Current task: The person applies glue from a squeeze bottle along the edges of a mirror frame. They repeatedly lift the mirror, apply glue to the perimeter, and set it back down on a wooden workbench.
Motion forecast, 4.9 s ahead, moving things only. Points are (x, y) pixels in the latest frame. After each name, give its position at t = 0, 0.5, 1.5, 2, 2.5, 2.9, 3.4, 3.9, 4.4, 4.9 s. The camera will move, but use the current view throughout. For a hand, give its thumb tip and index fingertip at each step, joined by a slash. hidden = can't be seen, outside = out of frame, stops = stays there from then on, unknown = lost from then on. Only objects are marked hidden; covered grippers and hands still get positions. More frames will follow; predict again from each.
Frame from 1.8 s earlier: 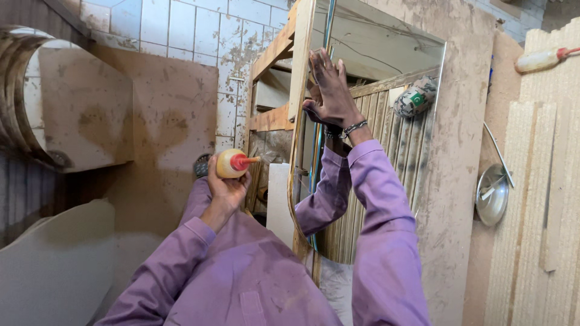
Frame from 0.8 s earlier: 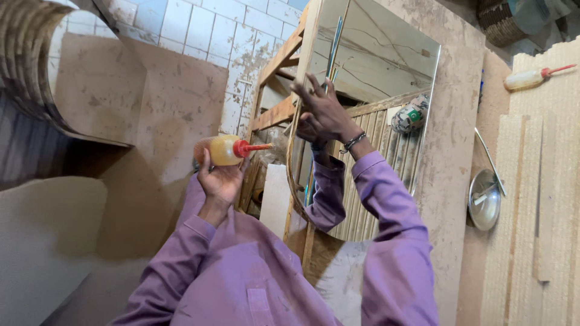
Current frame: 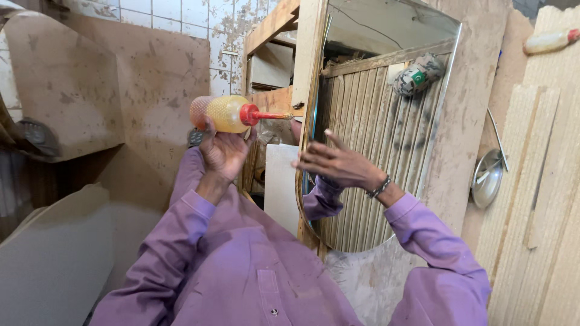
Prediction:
yellow glue squeeze bottle with red nozzle: (227, 114) (221, 115) (264, 7) (262, 34) (261, 51) (271, 77) (277, 108) (259, 101) (284, 74) (274, 104)
left hand: (206, 119)/(227, 103) (200, 122)/(222, 107) (279, 21)/outside (262, 44)/(255, 37) (258, 61)/(254, 52) (267, 83)/(265, 77) (271, 111)/(271, 103) (270, 113)/(252, 88) (297, 86)/(276, 64) (275, 111)/(267, 92)
right hand: (319, 165)/(295, 160) (296, 157)/(298, 116) (332, 10)/outside (337, 19)/outside (369, 6)/outside (374, 36)/(331, 24) (382, 56)/(338, 49) (346, 79)/(327, 51) (356, 71)/(340, 19) (360, 91)/(335, 56)

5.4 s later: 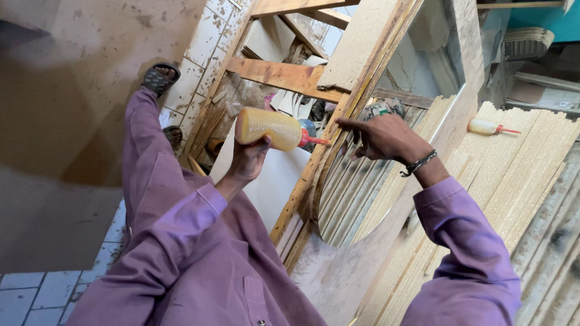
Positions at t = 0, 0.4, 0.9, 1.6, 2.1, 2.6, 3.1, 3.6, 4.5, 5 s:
yellow glue squeeze bottle with red nozzle: (271, 129) (257, 149) (250, 173) (248, 191) (241, 186) (255, 184) (256, 186) (251, 188) (244, 158) (296, 231)
left hand: (268, 134)/(267, 117) (253, 155)/(261, 140) (242, 171)/(255, 162) (239, 185)/(255, 182) (235, 178)/(244, 178) (248, 176)/(255, 176) (249, 177)/(260, 180) (246, 177)/(254, 181) (225, 136)/(231, 147) (283, 201)/(280, 212)
right hand: (355, 154)/(339, 119) (350, 162)/(329, 133) (342, 183)/(315, 157) (338, 198)/(301, 185) (332, 231)/(306, 215) (341, 198)/(308, 203) (336, 201)/(306, 179) (331, 200)/(300, 192) (314, 208)/(299, 198) (292, 264)/(340, 261)

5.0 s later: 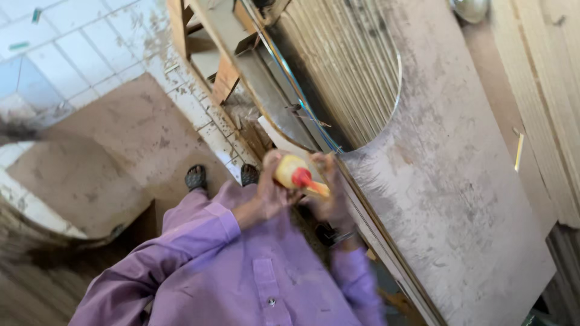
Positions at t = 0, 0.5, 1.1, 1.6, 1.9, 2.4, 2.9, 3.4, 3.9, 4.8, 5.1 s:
yellow glue squeeze bottle with red nozzle: (290, 171) (383, 198) (445, 121) (445, 121) (445, 121) (445, 121) (445, 121) (339, 110) (5, 55) (32, 43) (47, 56)
arched mirror with wooden backing: (304, 54) (280, 60) (284, 42) (294, 3) outside (315, 12) outside (278, 43) stops
left hand: (276, 160)/(293, 164) (268, 163)/(267, 161) (225, 146)/(224, 149) (185, 12)/(191, 24) (211, 40)/(204, 32) (206, 42)/(184, 22) (203, 22)/outside (214, 116)/(178, 84) (135, 120)/(59, 94) (81, 74)/(83, 67) (92, 86)/(93, 78)
right hand: (302, 196)/(330, 155) (364, 195)/(400, 203) (319, 181)/(315, 176) (259, 118)/(259, 118) (282, 107)/(293, 94) (291, 125)/(297, 119) (374, 164)/(413, 175) (326, 131)/(355, 112) (182, 85)/(183, 78) (181, 68)/(175, 24) (191, 71)/(175, 39)

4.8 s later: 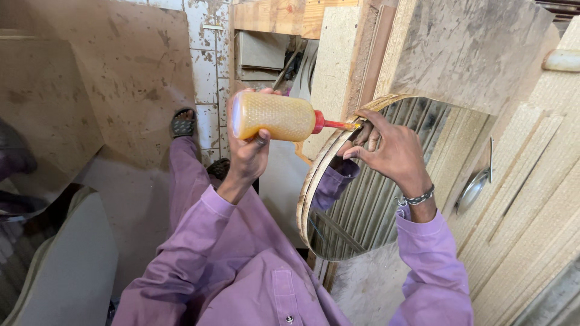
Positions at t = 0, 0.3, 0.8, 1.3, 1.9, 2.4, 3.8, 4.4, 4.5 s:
yellow glue squeeze bottle with red nozzle: (276, 117) (271, 125) (254, 158) (266, 183) (280, 197) (280, 205) (244, 185) (242, 165) (245, 150)
left hand: (269, 131)/(252, 91) (262, 136)/(247, 98) (243, 163)/(231, 129) (250, 176)/(244, 149) (264, 188)/(266, 168) (267, 195)/(277, 170) (232, 177)/(245, 148) (222, 157)/(238, 125) (223, 141)/(240, 112)
right hand: (341, 159)/(361, 109) (348, 169)/(352, 123) (353, 167)/(344, 118) (363, 171)/(345, 141) (383, 171)/(343, 165) (378, 204)/(349, 191) (379, 116)/(359, 93) (378, 117)/(362, 92) (358, 143)/(344, 123)

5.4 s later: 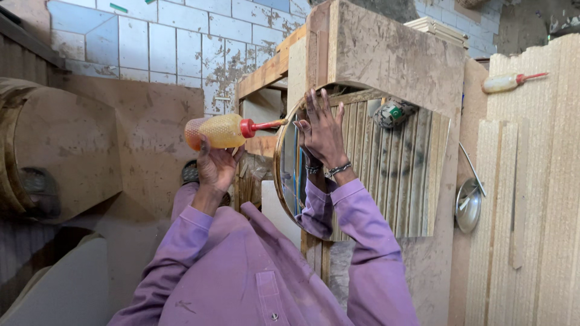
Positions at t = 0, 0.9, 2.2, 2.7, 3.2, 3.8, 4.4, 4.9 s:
yellow glue squeeze bottle with red nozzle: (218, 132) (266, 148) (240, 182) (237, 194) (243, 203) (252, 182) (233, 195) (233, 180)
left hand: (203, 140)/(218, 124) (270, 157)/(249, 124) (224, 182)/(219, 162) (220, 203)/(223, 182) (226, 215)/(238, 198) (239, 197)/(248, 184) (220, 205)/(232, 196) (220, 188)/(235, 184)
right hand: (296, 122)/(307, 92) (341, 150)/(330, 115) (310, 185)/(297, 145) (306, 194)/(285, 162) (316, 212)/(292, 189) (335, 123)/(314, 113) (329, 183)/(298, 188) (321, 180)/(296, 179)

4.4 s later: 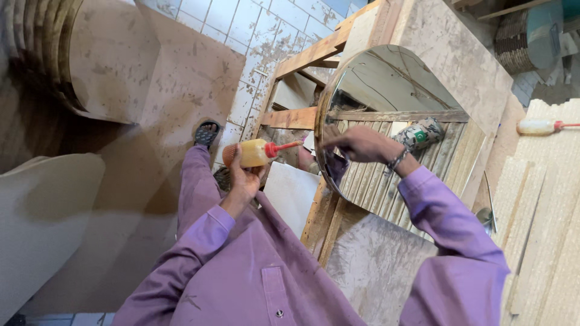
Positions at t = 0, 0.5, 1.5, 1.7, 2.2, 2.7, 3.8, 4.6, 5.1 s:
yellow glue squeeze bottle with red nozzle: (249, 153) (254, 138) (365, 260) (368, 256) (378, 267) (378, 267) (378, 267) (348, 137) (310, 59)
arched mirror with wooden backing: (401, 142) (401, 142) (383, 107) (390, 106) (332, 123) (346, 109) (372, 116) (392, 162) (392, 162)
left hand: (238, 147)/(250, 148) (244, 131)/(256, 138) (296, 154)/(294, 150) (303, 145)/(301, 144) (223, 102)/(219, 104) (295, 13)/(291, 22) (327, 79)/(312, 55) (365, 136)/(359, 80) (329, 55)/(314, 14)
right hand: (347, 147)/(317, 142) (340, 147)/(317, 137) (374, 252)/(396, 282) (367, 249)/(384, 282) (304, 242)/(298, 235) (275, 196)/(278, 192) (354, 272)/(367, 304) (373, 134)/(368, 121) (360, 73)/(376, 50)

